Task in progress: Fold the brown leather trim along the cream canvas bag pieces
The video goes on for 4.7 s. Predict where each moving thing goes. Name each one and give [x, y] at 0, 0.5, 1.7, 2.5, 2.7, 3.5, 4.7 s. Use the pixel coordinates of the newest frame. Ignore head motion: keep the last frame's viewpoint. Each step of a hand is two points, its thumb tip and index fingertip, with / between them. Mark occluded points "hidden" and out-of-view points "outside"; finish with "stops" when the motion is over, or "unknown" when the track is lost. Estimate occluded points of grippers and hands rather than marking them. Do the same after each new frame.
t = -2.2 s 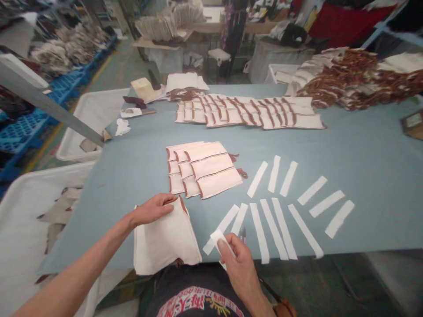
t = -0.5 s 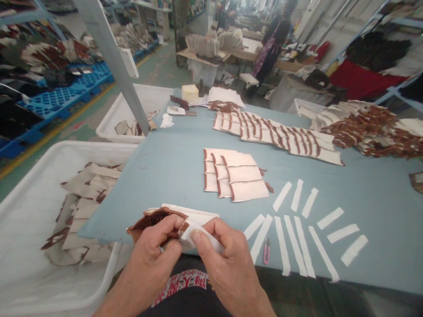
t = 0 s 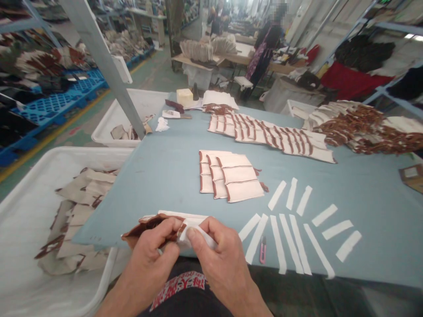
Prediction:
cream canvas bag piece with brown trim: [165, 226] [171, 231] [170, 240] [177, 235] [178, 239] [208, 267] [219, 283]
white fabric strip: [198, 236] [204, 242] [204, 252] [203, 271] [204, 276] outside [195, 296]
left hand: [173, 243]/[183, 250] [187, 231]/[186, 251] [186, 247]/[187, 264] [186, 251]/[186, 272] [188, 246]/[185, 260] [191, 261]/[197, 279] [200, 255]/[201, 249]
right hand: [193, 229]/[202, 248] [196, 233]/[207, 256] [193, 242]/[207, 260] [196, 243]/[202, 255] [198, 236]/[209, 253] [204, 271]/[229, 269] [207, 260]/[207, 257]

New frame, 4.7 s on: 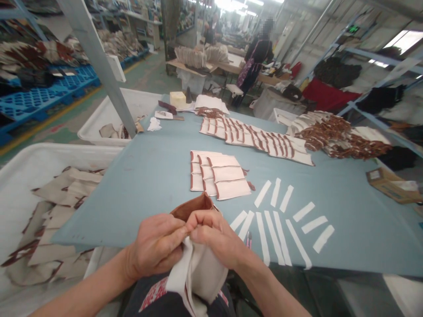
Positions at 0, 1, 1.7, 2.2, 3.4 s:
cream canvas bag piece with brown trim: [202, 260] [195, 238] [190, 232] [181, 265] outside
white fabric strip: [180, 271] [199, 267] [205, 295] hidden hidden
left hand: [185, 239]/[187, 233] [196, 236]/[186, 253] [192, 275]/[162, 294] unknown
right hand: [191, 238]/[192, 238] [216, 235]/[211, 242] [192, 264]/[207, 260] [196, 259]/[214, 251] [221, 258]/[226, 270]

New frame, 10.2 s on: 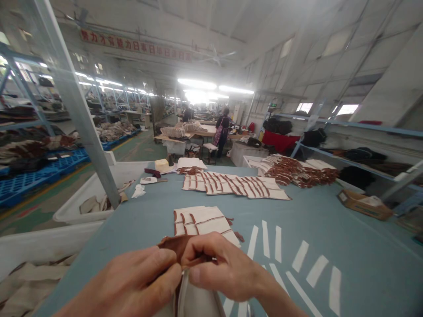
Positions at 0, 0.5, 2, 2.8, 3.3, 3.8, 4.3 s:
cream canvas bag piece with brown trim: [192, 292] [182, 303] [185, 276] [189, 312] [189, 316] outside outside
left hand: [167, 278]/[183, 285] [164, 289]/[171, 297] unknown
right hand: [189, 284]/[191, 276] [187, 291]/[187, 287] outside/[202, 281] [184, 309]/[204, 292] [195, 284]/[205, 292] [198, 285]/[203, 298] [182, 270]/[183, 271]

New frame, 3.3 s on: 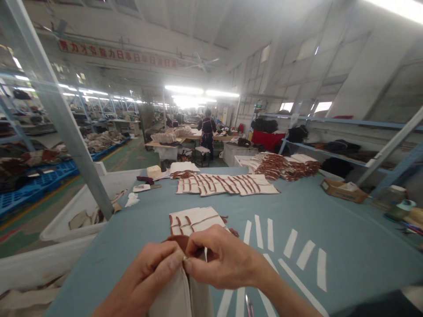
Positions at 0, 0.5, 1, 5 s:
cream canvas bag piece with brown trim: [182, 291] [178, 313] [176, 312] [172, 250]
left hand: [183, 252]/[170, 280] [184, 274]/[175, 293] [174, 258]/[160, 286] [184, 252]/[189, 264]
right hand: [187, 266]/[195, 271] [190, 268]/[195, 277] [176, 259]/[176, 260] [194, 252]/[196, 264]

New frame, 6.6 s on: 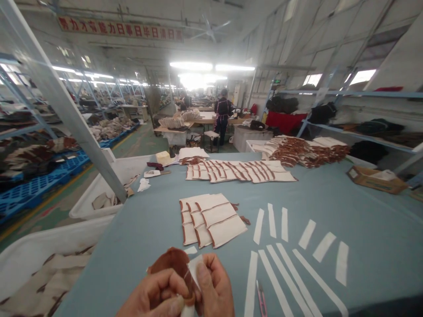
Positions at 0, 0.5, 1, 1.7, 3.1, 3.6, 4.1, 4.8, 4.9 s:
cream canvas bag piece with brown trim: [169, 280] [160, 284] [169, 288] [177, 308] [171, 315] [179, 304] [176, 294] [179, 292] [178, 291]
white fabric strip: [196, 269] [188, 259] [180, 261] [185, 276] [191, 308] [198, 310] [192, 307] stops
right hand: [201, 262]/[194, 276] [186, 248]/[193, 262] [177, 253]/[187, 265] [183, 267]/[194, 278] [171, 274]/[190, 277] [191, 269]/[186, 271] [189, 273]/[192, 276] [191, 276]/[192, 280] [193, 275]/[193, 281]

